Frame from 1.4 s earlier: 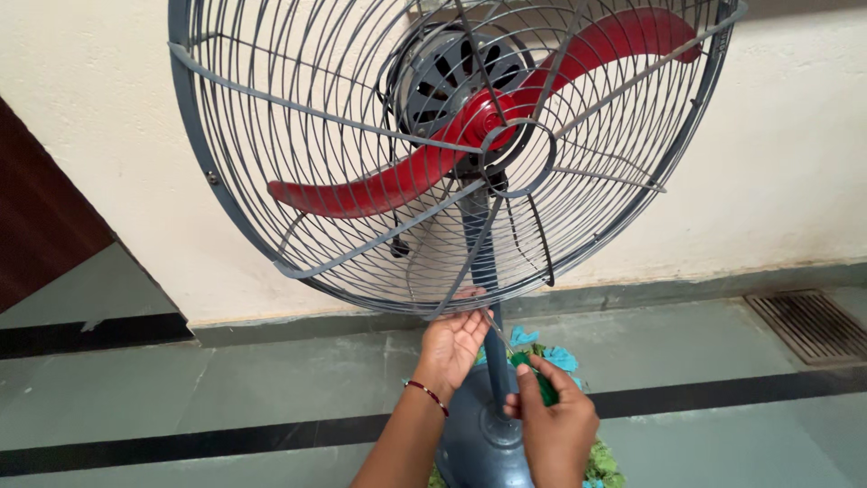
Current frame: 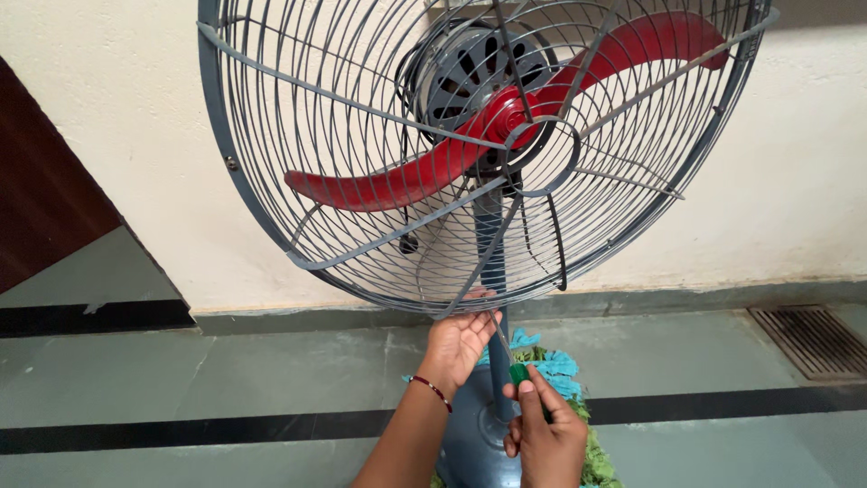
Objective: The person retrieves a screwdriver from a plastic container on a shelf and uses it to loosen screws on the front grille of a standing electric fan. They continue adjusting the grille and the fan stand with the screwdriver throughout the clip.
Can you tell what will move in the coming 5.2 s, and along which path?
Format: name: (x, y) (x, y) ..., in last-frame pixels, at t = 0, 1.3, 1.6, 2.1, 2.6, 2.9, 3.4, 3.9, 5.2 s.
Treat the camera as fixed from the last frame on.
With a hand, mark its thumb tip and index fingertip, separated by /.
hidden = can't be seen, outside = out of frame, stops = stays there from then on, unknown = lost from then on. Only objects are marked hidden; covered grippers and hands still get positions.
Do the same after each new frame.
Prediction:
left hand: (472, 303)/(480, 292) (473, 305)/(480, 292) (473, 305)/(480, 292) (474, 304)/(481, 291) (474, 306)/(482, 291) (476, 308)/(482, 292) (477, 311)/(482, 292) (498, 316)/(486, 290) (496, 318)/(489, 292)

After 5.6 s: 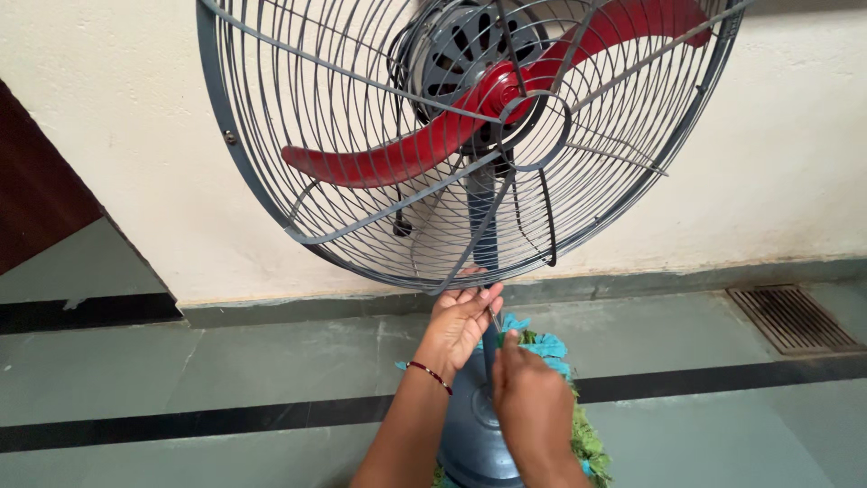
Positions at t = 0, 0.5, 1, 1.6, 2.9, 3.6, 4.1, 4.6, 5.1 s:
right hand: (502, 355)/(511, 334) (508, 354)/(506, 352) (495, 359)/(505, 345) (496, 363)/(507, 340) (518, 354)/(523, 344) (528, 348)/(517, 356) (508, 358)/(528, 335) (518, 365)/(523, 352) (536, 355)/(512, 358)

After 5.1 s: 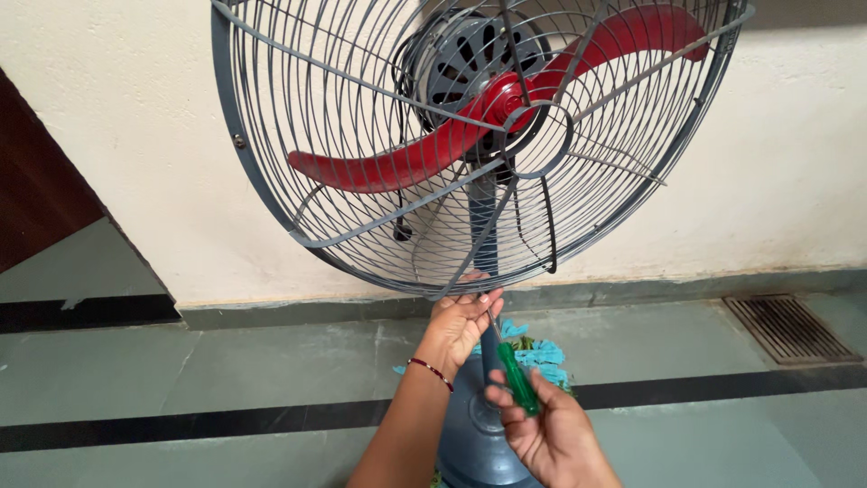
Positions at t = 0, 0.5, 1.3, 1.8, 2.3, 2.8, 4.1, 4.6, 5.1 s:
right hand: (535, 361)/(511, 364) (501, 377)/(505, 353) (502, 372)/(528, 336) (523, 375)/(523, 344) (524, 361)/(508, 355) (511, 368)/(519, 346) (508, 378)/(516, 347) (531, 359)/(514, 354) (530, 354)/(511, 357)

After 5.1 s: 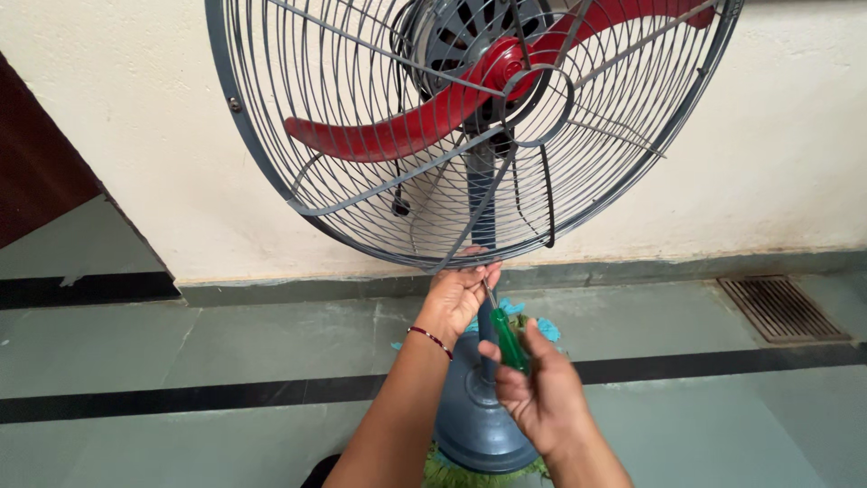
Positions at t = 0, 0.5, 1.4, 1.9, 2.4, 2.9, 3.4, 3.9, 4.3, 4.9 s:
green-handled screwdriver: (500, 320) (500, 317) (499, 299) (507, 287) (499, 300) (501, 288) (506, 309) (515, 307) (511, 316) (506, 317)
left hand: (481, 269)/(477, 249) (481, 270)/(475, 250) (470, 276)/(470, 261) (473, 251)/(471, 235) (476, 247)/(477, 234) (479, 257)/(489, 239) (487, 258)/(482, 240) (489, 256)/(483, 241) (490, 258)/(484, 241) (484, 248)/(478, 231)
right hand: (524, 327)/(506, 331) (499, 348)/(504, 317) (507, 322)/(502, 293) (500, 297)/(509, 280) (503, 300)/(508, 290) (518, 313)/(506, 293) (498, 314)/(510, 296) (522, 335)/(513, 301) (509, 334)/(521, 317) (507, 337)/(513, 307)

